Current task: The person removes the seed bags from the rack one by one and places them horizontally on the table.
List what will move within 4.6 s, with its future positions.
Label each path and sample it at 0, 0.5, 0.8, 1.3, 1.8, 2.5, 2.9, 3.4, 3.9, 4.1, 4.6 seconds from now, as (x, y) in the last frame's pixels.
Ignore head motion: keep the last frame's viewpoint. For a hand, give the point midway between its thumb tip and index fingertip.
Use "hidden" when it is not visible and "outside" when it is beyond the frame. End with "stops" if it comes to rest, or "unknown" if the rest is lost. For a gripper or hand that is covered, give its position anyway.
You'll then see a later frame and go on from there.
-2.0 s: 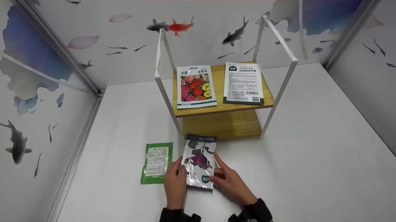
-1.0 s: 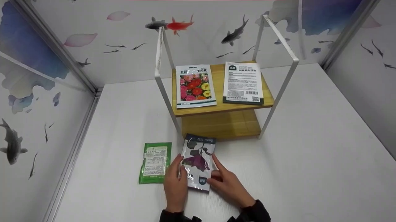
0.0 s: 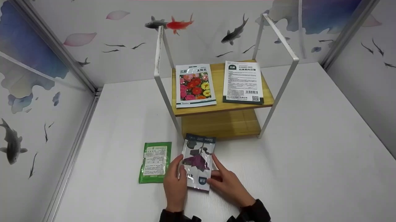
silver seed packet with purple flower: (197, 162) (197, 163) (197, 164) (197, 165) (195, 167) (194, 167) (195, 168) (194, 169) (191, 169) stops
right hand: (213, 167) (212, 168) (213, 168) (213, 168) (212, 169) (211, 170) (210, 171) (208, 170) (206, 169) stops

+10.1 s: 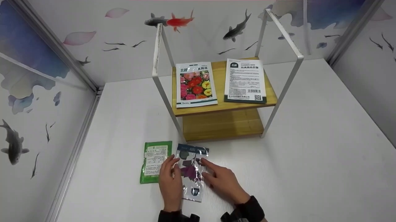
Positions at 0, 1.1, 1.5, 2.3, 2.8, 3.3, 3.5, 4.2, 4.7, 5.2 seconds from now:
left hand: (182, 161) (182, 161) (183, 161) (182, 161) (182, 161) (182, 161) (183, 161) (186, 160) (191, 160) (202, 144)
right hand: (205, 166) (206, 166) (205, 167) (202, 169) (204, 168) (207, 162) (209, 160) (216, 158) (236, 150) (253, 132)

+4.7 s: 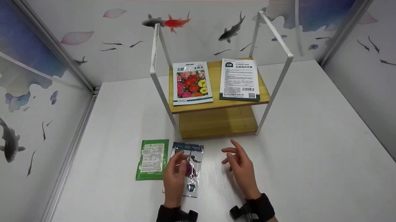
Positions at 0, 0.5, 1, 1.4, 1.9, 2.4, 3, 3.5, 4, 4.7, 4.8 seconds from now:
white seed packet with printed text and barcode: (239, 80) (239, 80) (239, 80) (239, 80) (239, 80) (239, 78) (238, 79) (239, 83) (240, 85) (242, 93) (241, 94)
left hand: (188, 156) (198, 140) (216, 116) (220, 106) (221, 100) (229, 99) (227, 102) (226, 103) (228, 104) (232, 107) (232, 107)
right hand: (231, 147) (248, 129) (258, 111) (257, 99) (258, 95) (258, 90) (259, 92) (260, 96) (259, 99) (262, 105) (262, 105)

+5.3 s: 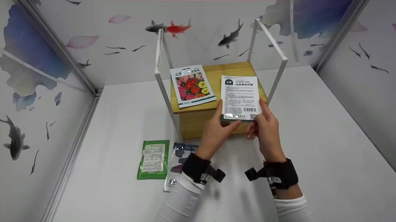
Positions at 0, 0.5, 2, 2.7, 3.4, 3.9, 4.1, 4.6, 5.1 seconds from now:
white seed packet with printed text and barcode: (240, 99) (240, 101) (237, 116) (235, 126) (231, 134) (231, 139) (231, 140) (231, 143) (228, 146)
left hand: (233, 111) (232, 114) (227, 131) (225, 143) (221, 150) (221, 155) (222, 157) (221, 159) (217, 161)
right hand: (260, 108) (261, 111) (258, 128) (257, 139) (251, 147) (252, 152) (252, 153) (251, 155) (246, 157)

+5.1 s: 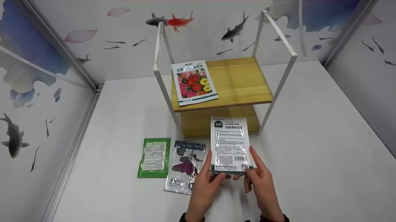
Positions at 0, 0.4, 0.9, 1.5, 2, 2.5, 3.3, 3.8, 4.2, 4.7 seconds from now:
white seed packet with printed text and barcode: (231, 146) (228, 147) (225, 150) (224, 153) (224, 154) (224, 154) (222, 155) stops
left hand: (220, 161) (218, 164) (216, 165) (216, 166) (216, 166) (217, 167) (216, 168) stops
right hand: (250, 158) (246, 160) (243, 162) (242, 164) (240, 165) (240, 165) (238, 166) (238, 166) (237, 166) (236, 164)

